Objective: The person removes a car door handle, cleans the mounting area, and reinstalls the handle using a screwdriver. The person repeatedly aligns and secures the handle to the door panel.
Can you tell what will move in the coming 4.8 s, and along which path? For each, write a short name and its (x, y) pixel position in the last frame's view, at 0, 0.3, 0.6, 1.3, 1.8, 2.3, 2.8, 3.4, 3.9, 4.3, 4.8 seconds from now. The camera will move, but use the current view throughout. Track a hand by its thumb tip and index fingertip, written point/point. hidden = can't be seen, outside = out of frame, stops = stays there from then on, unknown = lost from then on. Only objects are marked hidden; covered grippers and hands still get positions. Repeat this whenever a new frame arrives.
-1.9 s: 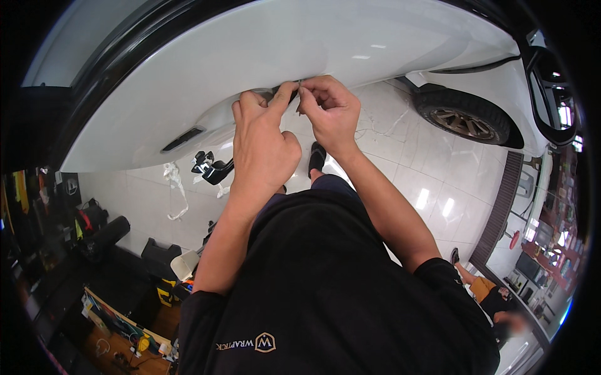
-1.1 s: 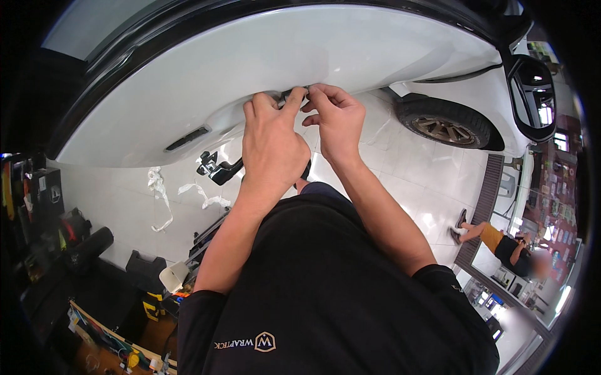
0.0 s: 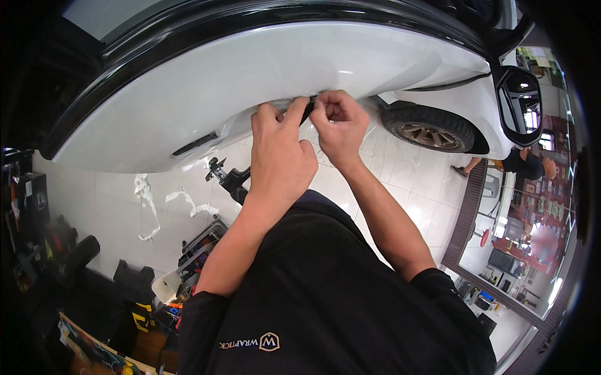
black car door handle: (240, 178) (239, 176) (236, 174) (248, 166) (285, 129) (270, 150) (270, 150) (270, 150) (270, 150) (270, 150) (271, 159)
left hand: (296, 142)/(300, 101) (297, 140)/(303, 99) (297, 140)/(305, 98) (301, 146)/(305, 104) (295, 168)/(292, 129) (292, 179)/(296, 172) (280, 135)/(280, 128) (290, 130)/(278, 128) (300, 116)/(284, 119) (281, 143)/(272, 149) (281, 135)/(275, 136)
right hand: (313, 102)/(314, 102) (328, 106)/(326, 102) (317, 108)/(318, 100) (323, 131)/(320, 131) (331, 123)/(328, 113) (326, 111)/(320, 96) (309, 123)/(306, 122) (328, 146)/(324, 148) (329, 159)/(327, 160) (318, 144)/(302, 133) (306, 161)/(300, 125)

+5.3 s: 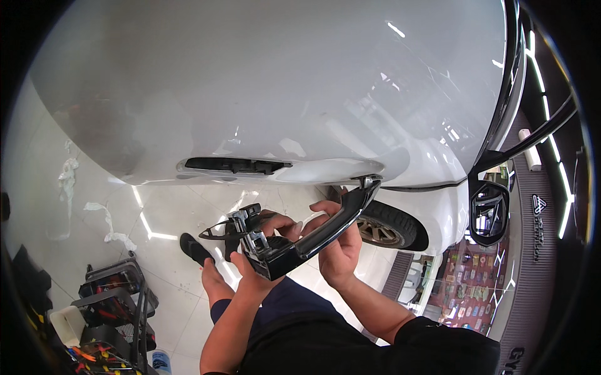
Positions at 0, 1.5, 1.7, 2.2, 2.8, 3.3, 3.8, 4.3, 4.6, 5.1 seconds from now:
black car door handle: (315, 240) (321, 244) (318, 235) (310, 215) (324, 223) stops
black rubber handle gasket: (230, 228) (248, 201) (166, 201) stops
slim silver utility knife: hidden hidden hidden hidden (120, 372) (109, 373) (244, 274) (304, 208) (308, 205) (312, 205)
left hand: (298, 230)/(291, 226) (293, 239)/(282, 232) (291, 236)/(286, 232) (273, 236)/(269, 230) (125, 364)/(124, 365) (124, 371)/(122, 370) (89, 238)/(89, 211) (72, 166)/(93, 138) (75, 160)/(96, 131) (84, 166)/(102, 112)
right hand: (322, 231)/(339, 189) (332, 246)/(320, 213) (329, 239)/(321, 209) (334, 218)/(334, 178) (266, 279)/(247, 271) (211, 320)/(197, 309) (242, 286)/(238, 266) (290, 220)/(284, 209) (294, 217)/(293, 205) (302, 217)/(298, 206)

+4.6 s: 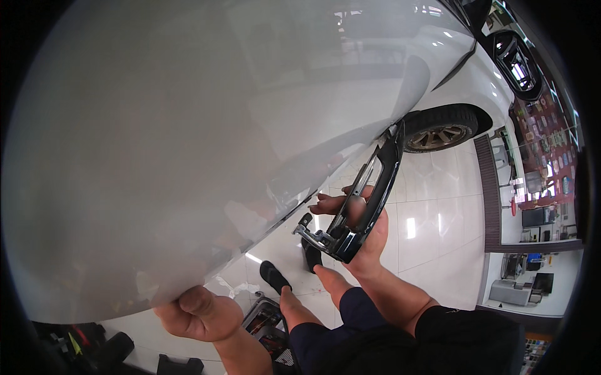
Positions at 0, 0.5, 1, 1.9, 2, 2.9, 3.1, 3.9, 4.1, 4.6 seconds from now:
slim silver utility knife: (359, 183) (362, 180) (361, 181) (362, 182) (362, 182) (358, 184) (355, 182) (282, 367) outside hidden
left hand: (179, 295)/(174, 263) (187, 294)/(167, 252) (199, 293)/(180, 244) (197, 293)/(179, 246) (197, 293)/(181, 248) (193, 291)/(190, 257) (198, 289)/(189, 249) (284, 355)/(290, 342) outside/(277, 374) (289, 318)/(267, 291)
right hand: (353, 201)/(348, 190) (360, 196)/(352, 188) (357, 196)/(352, 192) (357, 197)/(354, 193) (361, 196)/(356, 192) (356, 195)/(356, 198) (350, 202)/(352, 202) (300, 369)/(289, 365) (322, 332)/(310, 325) (413, 152)/(372, 160)

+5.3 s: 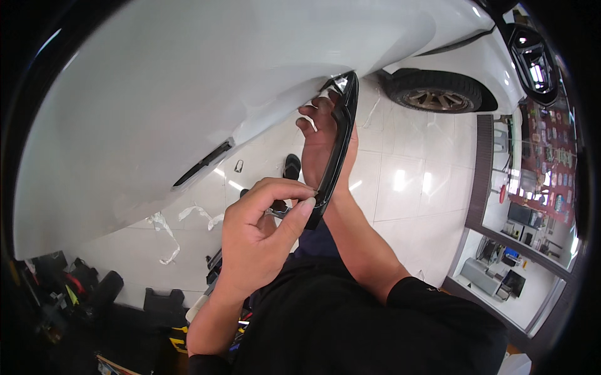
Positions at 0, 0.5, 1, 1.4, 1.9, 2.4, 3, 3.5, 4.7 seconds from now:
left hand: (305, 208)/(306, 195) (301, 208)/(306, 194) (301, 209)/(308, 195) (297, 210)/(301, 196) (297, 209)/(304, 197) (295, 210)/(302, 199) (299, 208)/(300, 199) (296, 208)/(303, 195) (300, 105)/(297, 117)
right hand: (330, 110)/(328, 94) (308, 96)/(308, 93) (311, 93)/(305, 98) (306, 98)/(303, 98) (307, 93)/(307, 97) (302, 96)/(296, 100) (304, 96)/(306, 97) (304, 94)/(298, 100) (299, 108)/(298, 105)

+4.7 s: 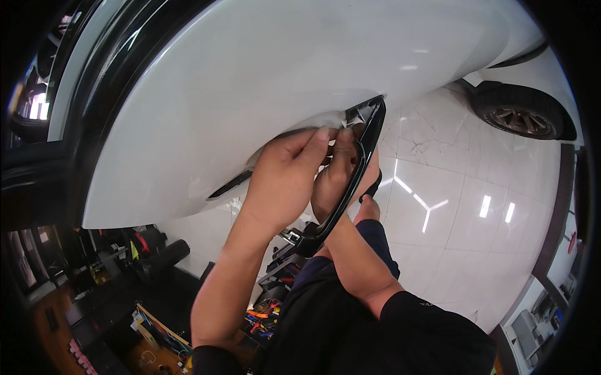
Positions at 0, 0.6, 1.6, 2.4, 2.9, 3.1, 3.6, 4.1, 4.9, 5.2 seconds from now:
left hand: (326, 132)/(334, 141) (333, 124)/(345, 128) (341, 132)/(347, 129) (349, 115)/(359, 116) (342, 123)/(345, 129) (340, 122)/(343, 128) (338, 133)/(344, 140) (345, 146)/(355, 151) (453, 215)/(441, 214) (419, 238)/(398, 241)
right hand: (339, 130)/(340, 127) (339, 132)/(347, 124) (380, 133)/(349, 115) (394, 117)/(366, 111) (395, 125)/(364, 117) (396, 123)/(364, 116) (397, 123)/(362, 117) (393, 132)/(357, 120) (376, 109)/(376, 114) (374, 123)/(368, 115)

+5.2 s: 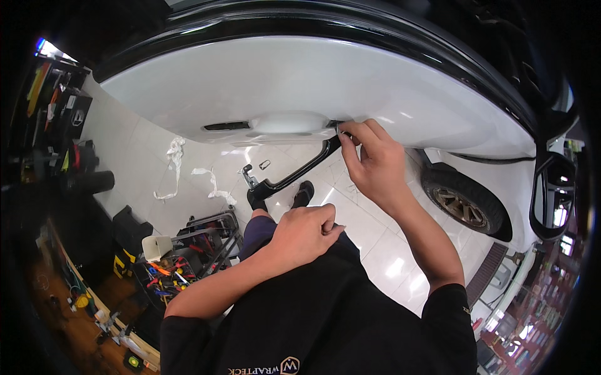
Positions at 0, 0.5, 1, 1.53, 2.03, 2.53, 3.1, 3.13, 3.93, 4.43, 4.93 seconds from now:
left hand: (340, 231)/(323, 227) (311, 154)/(310, 143) (313, 133)/(311, 127) (322, 127)/(315, 126) (320, 126)/(313, 126) (317, 129)/(312, 128) (318, 131)/(311, 133) (317, 130)/(311, 132) (313, 123)/(307, 122) (326, 130)/(320, 125) (326, 140)/(336, 123)

